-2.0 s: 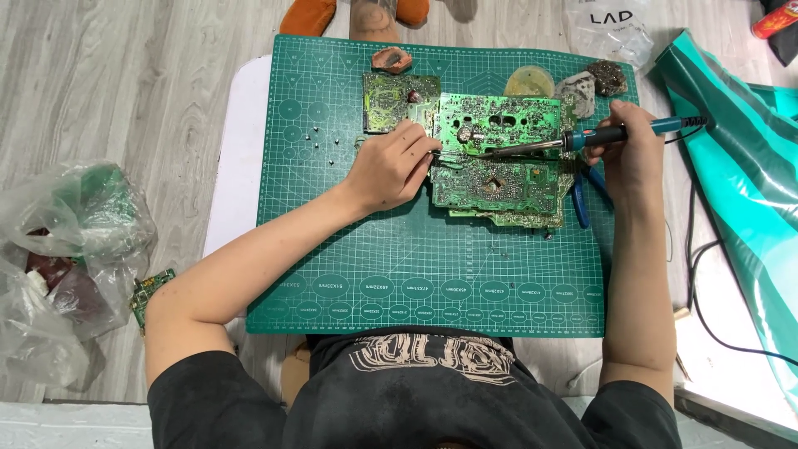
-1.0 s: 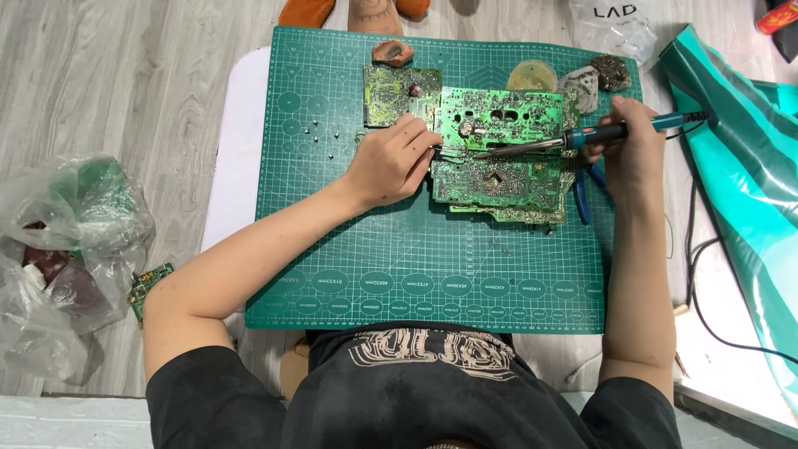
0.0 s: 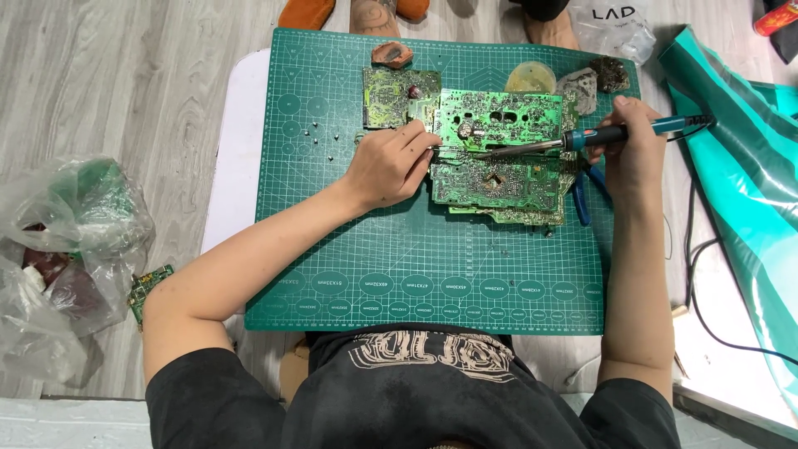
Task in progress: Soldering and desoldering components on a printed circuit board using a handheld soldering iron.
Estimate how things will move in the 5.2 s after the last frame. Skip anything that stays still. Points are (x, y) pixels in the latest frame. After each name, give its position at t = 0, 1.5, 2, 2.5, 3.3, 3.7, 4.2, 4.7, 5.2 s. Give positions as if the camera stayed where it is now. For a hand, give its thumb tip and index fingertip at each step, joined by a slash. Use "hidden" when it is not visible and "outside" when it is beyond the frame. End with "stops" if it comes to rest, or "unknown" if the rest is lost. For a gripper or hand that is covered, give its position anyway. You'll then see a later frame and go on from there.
left hand: (429, 149)/(434, 144) (427, 151)/(434, 144) (427, 152)/(434, 144) (427, 153)/(436, 144) (428, 156)/(438, 149) (431, 161)/(442, 152) stops
right hand: (622, 100)/(618, 118) (623, 100)/(619, 119) (620, 101)/(617, 118) (621, 101)/(614, 108) (626, 102)/(624, 114) (627, 100)/(624, 116) (629, 99)/(625, 116) (636, 97)/(630, 111) (645, 98)/(638, 114)

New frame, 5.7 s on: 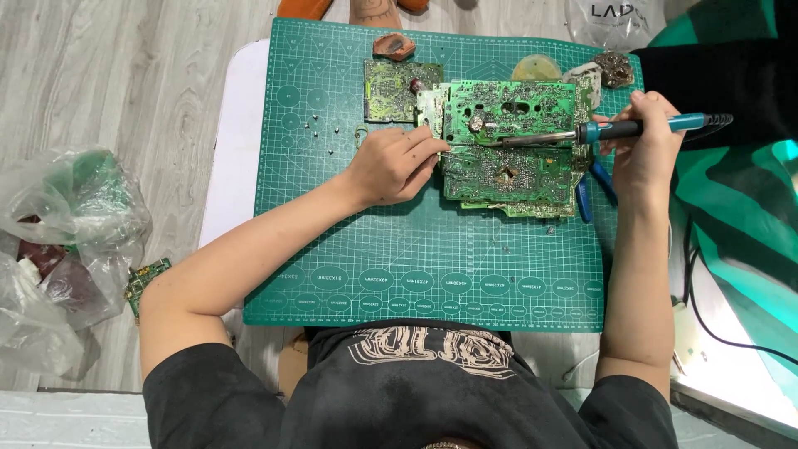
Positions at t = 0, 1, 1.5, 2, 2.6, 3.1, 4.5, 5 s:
black tweezers: (451, 148) (450, 148) (448, 148) (449, 148) (447, 147) (446, 145) (444, 143) (430, 158)

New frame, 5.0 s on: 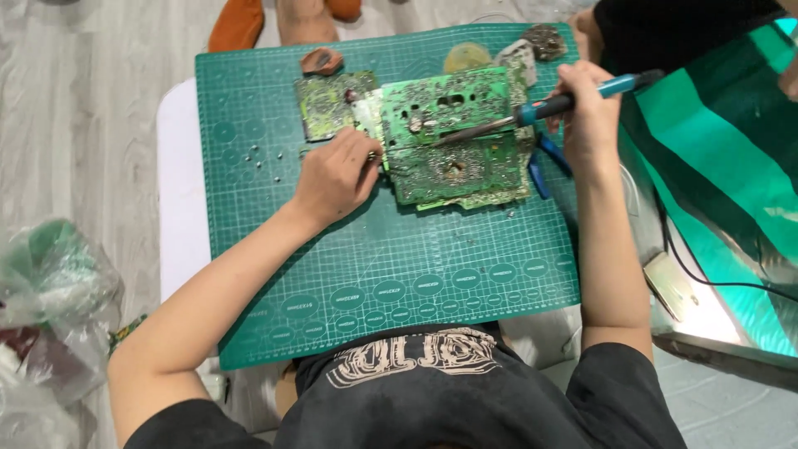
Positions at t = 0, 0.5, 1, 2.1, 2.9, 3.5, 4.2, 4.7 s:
teal and black soldering iron: (541, 110) (537, 106) (541, 91) (655, 13) (549, 99) (541, 102) (536, 95) (534, 96)
right hand: (568, 69)/(564, 86) (558, 67)/(561, 91) (577, 55)/(557, 74) outside/(735, 7) (597, 55)/(569, 77) (586, 63)/(561, 85) (575, 60)/(550, 81) (575, 58)/(547, 79)

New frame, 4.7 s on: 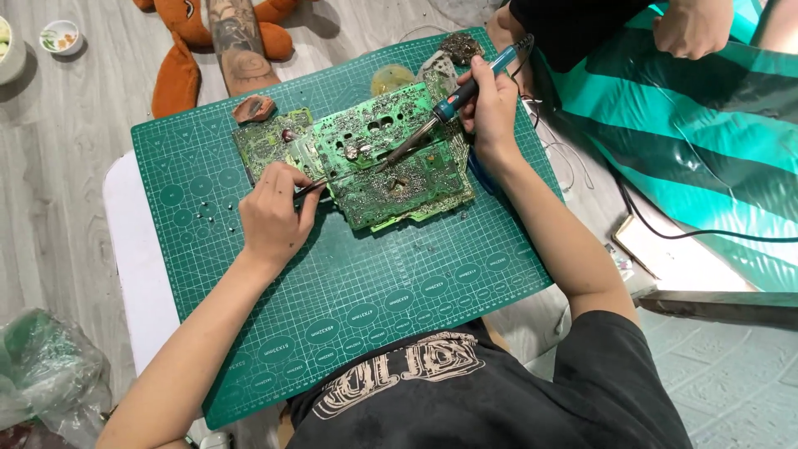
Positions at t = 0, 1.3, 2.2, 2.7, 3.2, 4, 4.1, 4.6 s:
teal and black soldering iron: (456, 101) (457, 98) (462, 99) (461, 99) (461, 100) (466, 99) (469, 99) (472, 96)
black tweezers: (313, 186) (315, 177) (324, 182) (327, 178) (327, 182) (314, 211) stops
left hand: (313, 184)/(304, 184) (318, 178)/(305, 176) (314, 185)/(306, 183) (316, 187)/(307, 185) (314, 187)/(306, 184) (39, 210)/(46, 190) (44, 258)/(28, 239) (164, 303)/(144, 296)
right hand: (483, 60)/(465, 83) (482, 58)/(466, 83) (490, 59)/(476, 80) (488, 60)/(474, 81) (487, 60)/(473, 80) (494, 59)/(477, 80) (495, 59)/(479, 81) (499, 55)/(483, 77)

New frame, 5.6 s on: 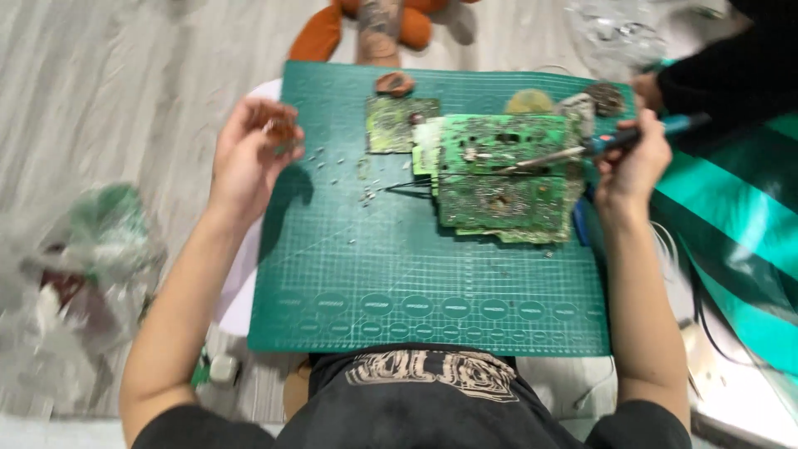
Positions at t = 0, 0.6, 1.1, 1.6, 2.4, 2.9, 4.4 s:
teal and black soldering iron: (603, 145) (765, 79) (689, 114) (608, 151) (618, 147) (611, 135) (686, 161)
copper-brown wire wool clump: (281, 132) (300, 151) (326, 147) (289, 140) (294, 134) hidden hidden
left hand: (272, 143)/(277, 108) (286, 162)/(306, 137) (305, 155)/(328, 133) (277, 150)/(286, 121) (288, 151)/(302, 124) (421, 216)/(434, 229) (419, 254)/(411, 250)
right hand: (655, 114)/(629, 127) outside (764, 87)/(724, 101) (665, 139)/(633, 144) (676, 141)/(644, 141) (664, 129)/(636, 133) (735, 178)/(706, 170)

